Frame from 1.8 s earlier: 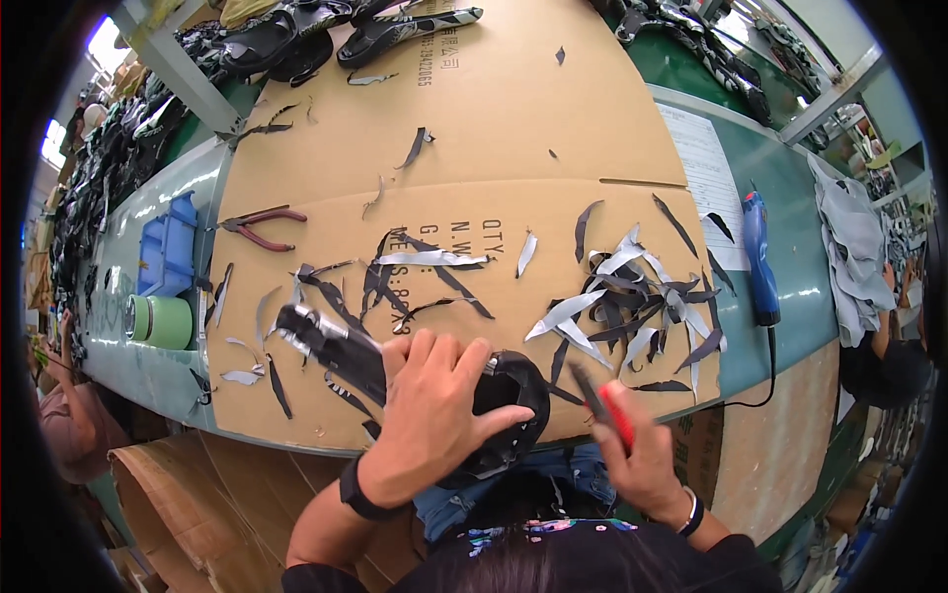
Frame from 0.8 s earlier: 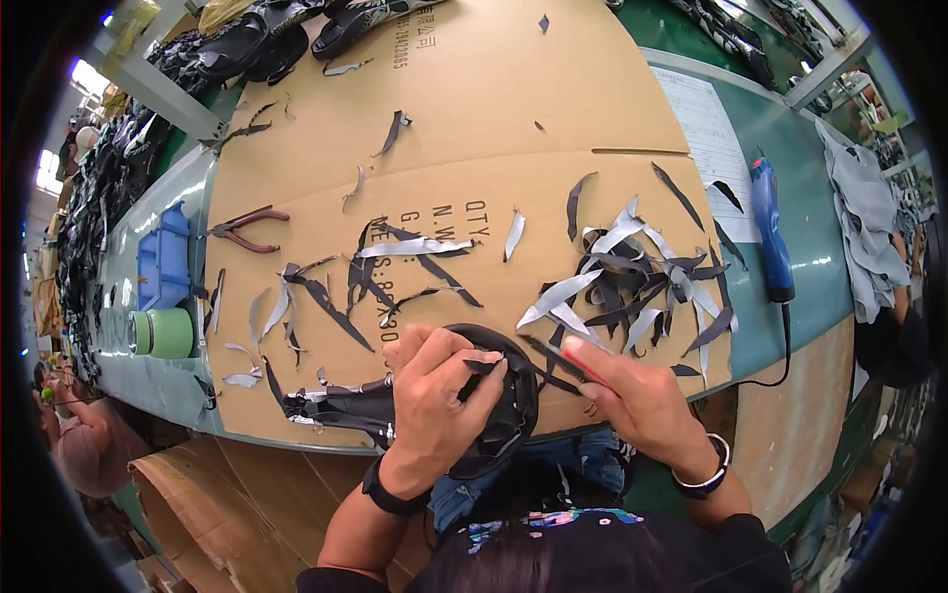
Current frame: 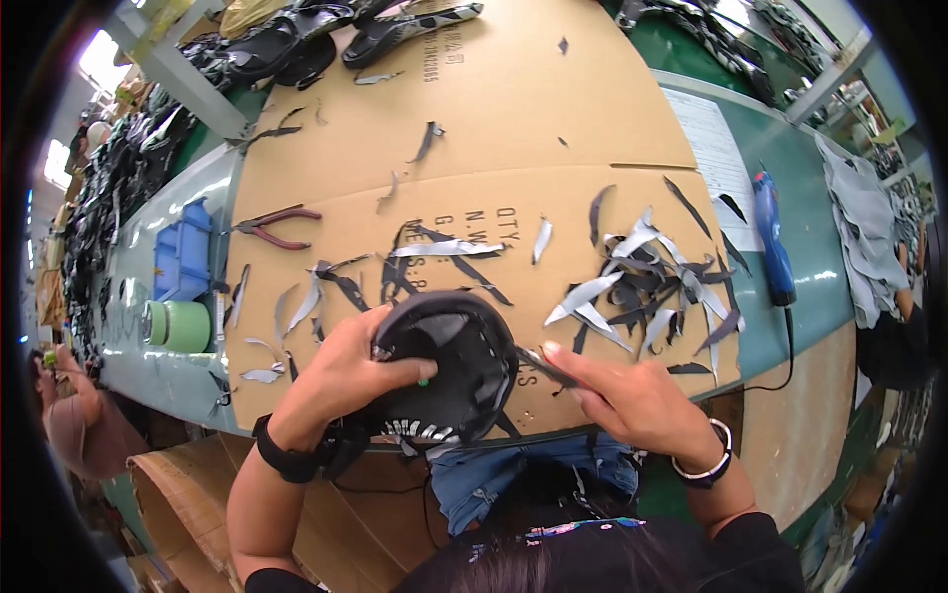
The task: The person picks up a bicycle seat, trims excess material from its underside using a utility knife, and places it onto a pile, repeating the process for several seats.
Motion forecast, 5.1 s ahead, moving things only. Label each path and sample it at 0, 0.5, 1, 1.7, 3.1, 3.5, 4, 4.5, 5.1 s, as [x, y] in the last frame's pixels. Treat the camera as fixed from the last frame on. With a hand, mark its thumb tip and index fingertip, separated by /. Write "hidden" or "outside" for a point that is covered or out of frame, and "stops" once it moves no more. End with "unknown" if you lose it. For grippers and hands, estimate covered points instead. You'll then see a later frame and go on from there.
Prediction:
red utility knife: [548, 368] [544, 426] [534, 351] [514, 290] [580, 374] [650, 439] [586, 319] [553, 293] [567, 355]
black bicycle seat: [437, 374] [449, 412] [465, 421] [473, 370] [528, 376] [542, 379] [518, 363] [490, 342] [491, 359]
gray fabric strip: hidden hidden hidden [491, 318] [531, 319] [529, 314] [594, 520] hidden hidden
left hand: [433, 372]/[422, 339] [437, 417]/[414, 400] [459, 449]/[425, 442] [486, 400]/[520, 399] [509, 319]/[500, 318] [506, 316]/[498, 318] [615, 517]/[565, 505] [544, 395]/[527, 382] [407, 402]/[401, 419]
right hand: [583, 409]/[557, 359] [549, 463]/[550, 401] [523, 386]/[549, 303] [499, 350]/[489, 279] [592, 428]/[583, 361] [658, 475]/[635, 430] [566, 370]/[577, 286] [527, 343]/[549, 272] [544, 385]/[566, 328]

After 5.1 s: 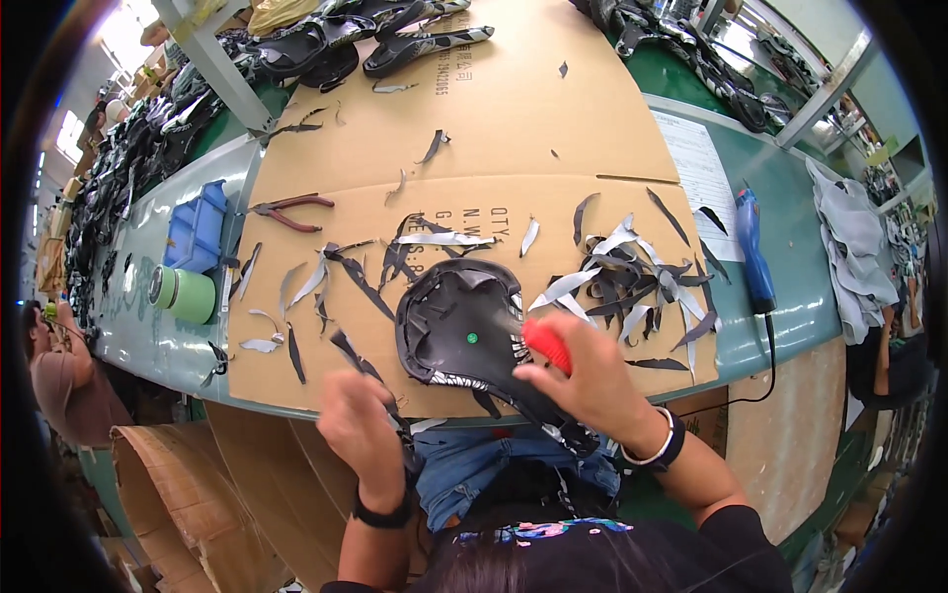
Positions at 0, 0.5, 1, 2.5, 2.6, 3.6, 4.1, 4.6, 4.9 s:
red utility knife: [544, 341] [531, 341] [691, 154] [593, 301] [584, 313] [576, 408] [547, 278] [587, 334] [565, 363]
black bicycle seat: [474, 341] [469, 340] [341, 49] hidden hidden hidden hidden hidden hidden
black bicycle seat: hidden hidden hidden [434, 327] [433, 343] [448, 368] [452, 372] [464, 375] [470, 377]
left hand: [393, 375]/[387, 393] [551, 420]/[543, 407] [310, 102]/[327, 114] [388, 263]/[400, 274] [390, 280]/[399, 288] [508, 384]/[479, 325] [494, 363]/[443, 328] [512, 347]/[507, 340] [514, 343]/[508, 336]
right hand: [522, 370]/[543, 315] [516, 364]/[519, 323] [676, 175]/[683, 134] [583, 321]/[584, 295] [582, 332]/[581, 303] [580, 434]/[558, 392] [528, 324]/[534, 271] [593, 358]/[581, 310] [593, 392]/[572, 347]

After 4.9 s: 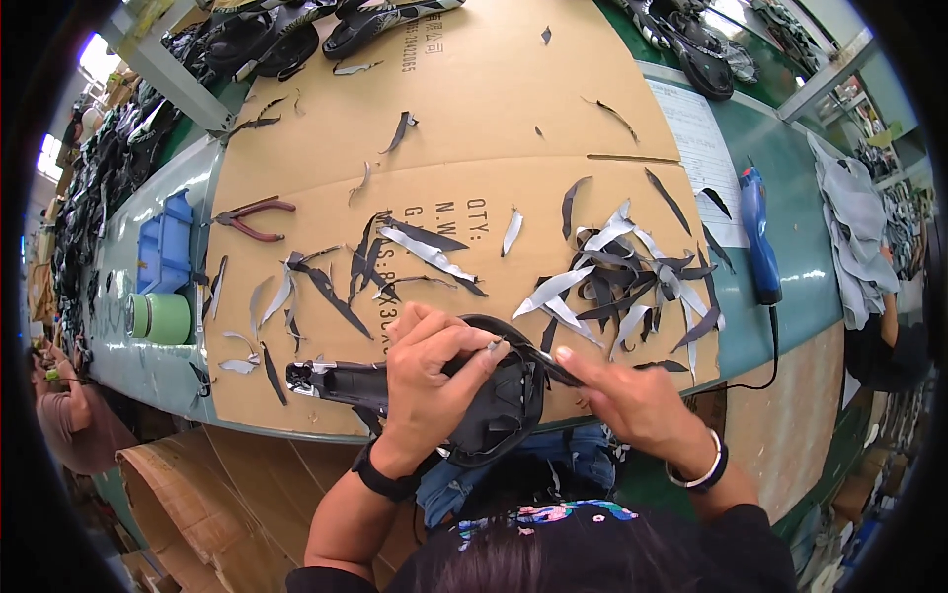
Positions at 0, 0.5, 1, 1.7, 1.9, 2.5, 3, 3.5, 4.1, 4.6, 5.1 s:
red utility knife: [555, 368] [568, 419] [508, 386] [512, 336] [605, 262] [727, 146] [696, 72] [565, 310] [562, 346] [553, 413] [523, 297]
black bicycle seat: [452, 393] [440, 375] [404, 382] [454, 428] [409, 414] [267, 19] hidden hidden hidden hidden hidden
black bicycle seat: hidden hidden [685, 59] [685, 59] [685, 59] [685, 59] [661, 54] [462, 301] [421, 378] [427, 385] [436, 406]
left hand: [498, 353]/[491, 347] [447, 325]/[428, 290] [392, 363]/[390, 340] [448, 453]/[411, 450] [394, 421]/[365, 408] [239, 44]/[256, 44] [357, 75]/[359, 79] [422, 273]/[435, 259] [486, 384]/[445, 302] [488, 387]/[455, 325] [477, 385]/[426, 340]
right hand: [586, 396]/[562, 351] [572, 444]/[570, 388] [523, 417]/[511, 358] [502, 382]/[528, 303] [585, 300]/[602, 243] [714, 172]/[716, 153] [687, 80]/[685, 67] [572, 341]/[549, 281] [581, 369]/[527, 339] [569, 444]/[556, 391] [520, 348]/[525, 289]

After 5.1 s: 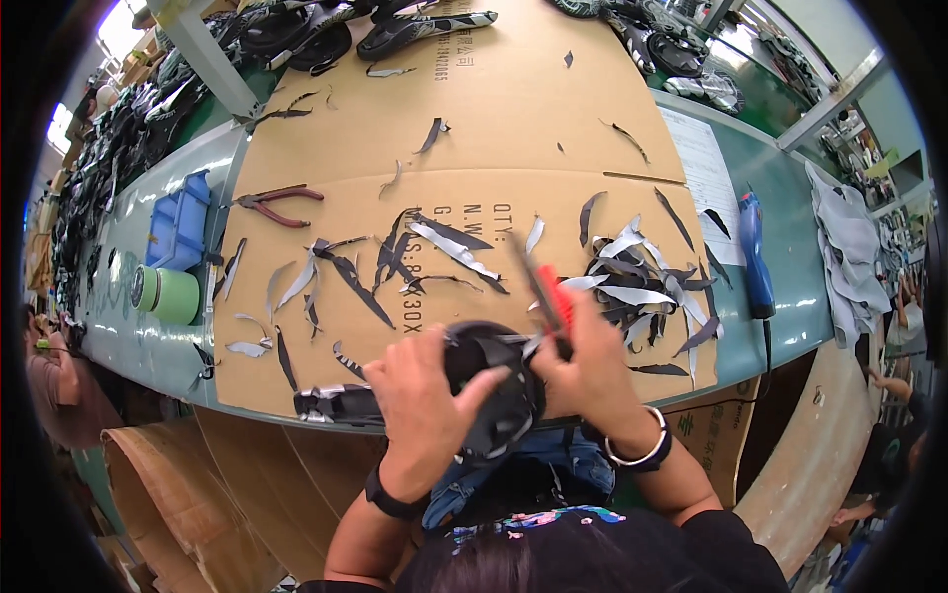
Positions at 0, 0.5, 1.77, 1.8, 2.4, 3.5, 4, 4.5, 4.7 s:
red utility knife: [548, 296] [584, 345] [533, 416] [536, 420] [532, 332] [697, 88] [664, 42] [647, 225] [586, 314]
black bicycle seat: [462, 393] [461, 389] [434, 394] [438, 396] [471, 401] [349, 49] stops
black bicycle seat: hidden hidden hidden hidden hidden [638, 36] [637, 23] [421, 191] [439, 332]
left hand: [497, 379]/[454, 331] [516, 348]/[511, 338] [425, 391]/[412, 368] [428, 396]/[411, 375] [463, 445]/[433, 429] [393, 66]/[390, 87] [425, 101]/[418, 118] [455, 185]/[448, 165] [389, 289]/[389, 284]
right hand: [542, 345]/[550, 288] [580, 365]/[575, 315] [537, 440]/[535, 387] [539, 448]/[539, 393] [520, 369]/[542, 293] [686, 99]/[687, 93] [646, 47]/[649, 52] [622, 239]/[598, 234] [585, 335]/[578, 307]

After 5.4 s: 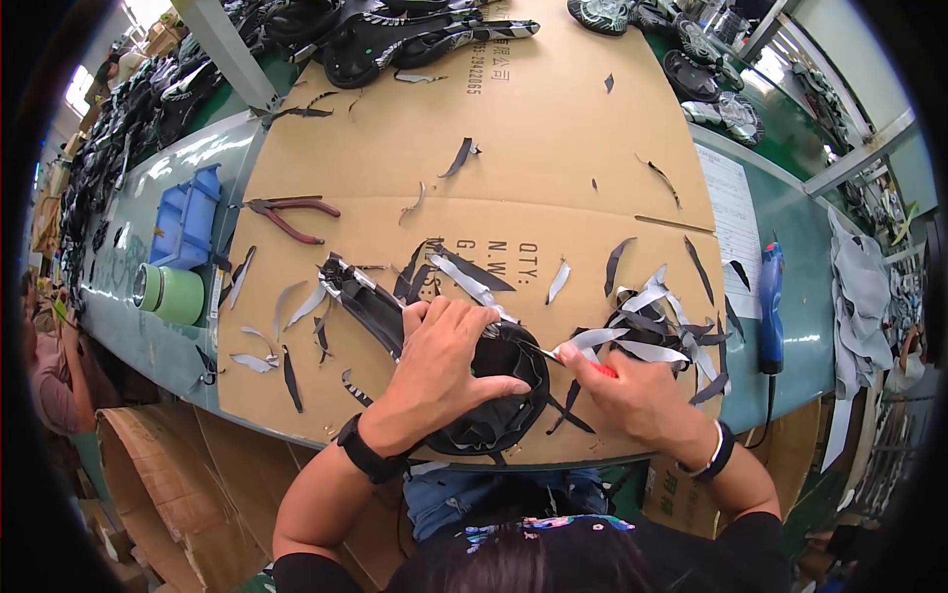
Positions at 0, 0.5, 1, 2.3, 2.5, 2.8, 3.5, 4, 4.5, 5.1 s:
red utility knife: [592, 366] [609, 393] [569, 327] [567, 443] [557, 428] [562, 425] [551, 476] [571, 393] [619, 320] [600, 342]
black bicycle seat: [452, 371] [453, 388] [463, 413] [470, 399] [452, 410] [445, 411] [472, 446] [480, 448] [438, 401] [497, 427]
gray fabric strip: hidden hidden hidden hidden hidden [526, 337] [510, 369] [523, 379] [527, 358] [508, 319]
left hand: [520, 390]/[493, 315] [519, 402]/[493, 340] [509, 394]/[480, 346] [502, 459]/[511, 460] [527, 484]/[536, 474] [438, 407]/[439, 360] [473, 470]/[444, 459] [470, 471]/[442, 458] [416, 416]/[432, 404] [508, 371]/[482, 354]
right hand: [596, 389]/[560, 349] [578, 422]/[600, 359] [553, 367]/[559, 319] [572, 473]/[579, 423] [573, 462]/[575, 413] [583, 454]/[568, 402] [549, 505]/[564, 453] [556, 437]/[584, 373] [590, 373]/[601, 308] [564, 404]/[590, 310]

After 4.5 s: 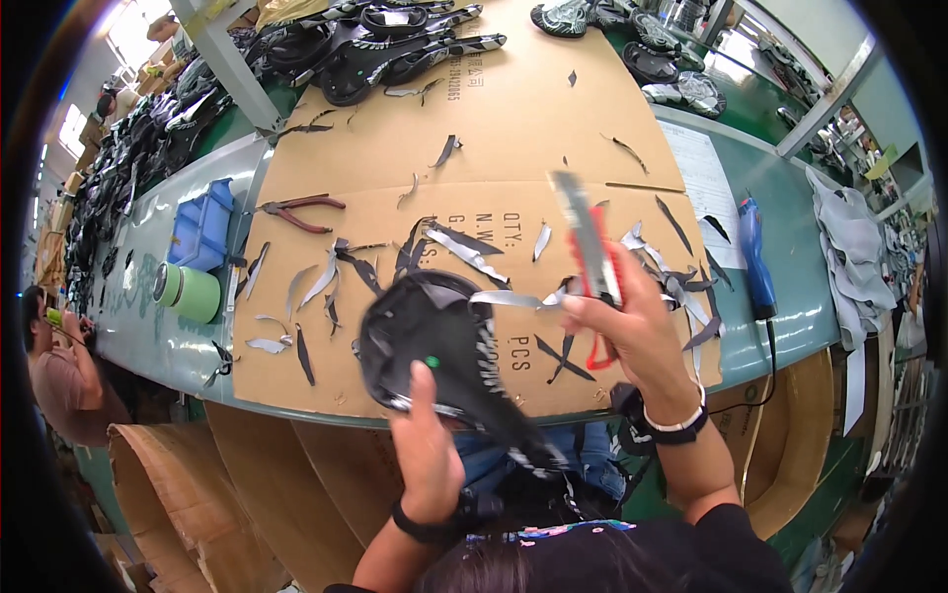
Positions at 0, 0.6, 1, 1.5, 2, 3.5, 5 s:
red utility knife: [592, 255] [575, 268] [559, 310] [548, 335] [580, 358] [698, 76] [569, 313]
black bicycle seat: [441, 363] [498, 378] [513, 381] [509, 381] [499, 366] hidden hidden
black and silver bicycle seat: [690, 93] [690, 93] [690, 93] [690, 93] [690, 93] [694, 80] [446, 340]
gray fabric strip: [515, 299] [497, 277] [522, 279] [501, 281] hidden hidden hidden
left hand: [420, 374]/[436, 367] [502, 324]/[477, 312] [533, 317]/[518, 311] [513, 304]/[501, 313] [366, 276]/[378, 266] [487, 183]/[484, 188] [508, 351]/[475, 292]
right hand: [573, 303]/[577, 251] [551, 330]/[563, 244] [536, 366]/[562, 289] [585, 383]/[558, 321] [563, 387]/[580, 329] [687, 67]/[687, 69] [585, 333]/[534, 307]

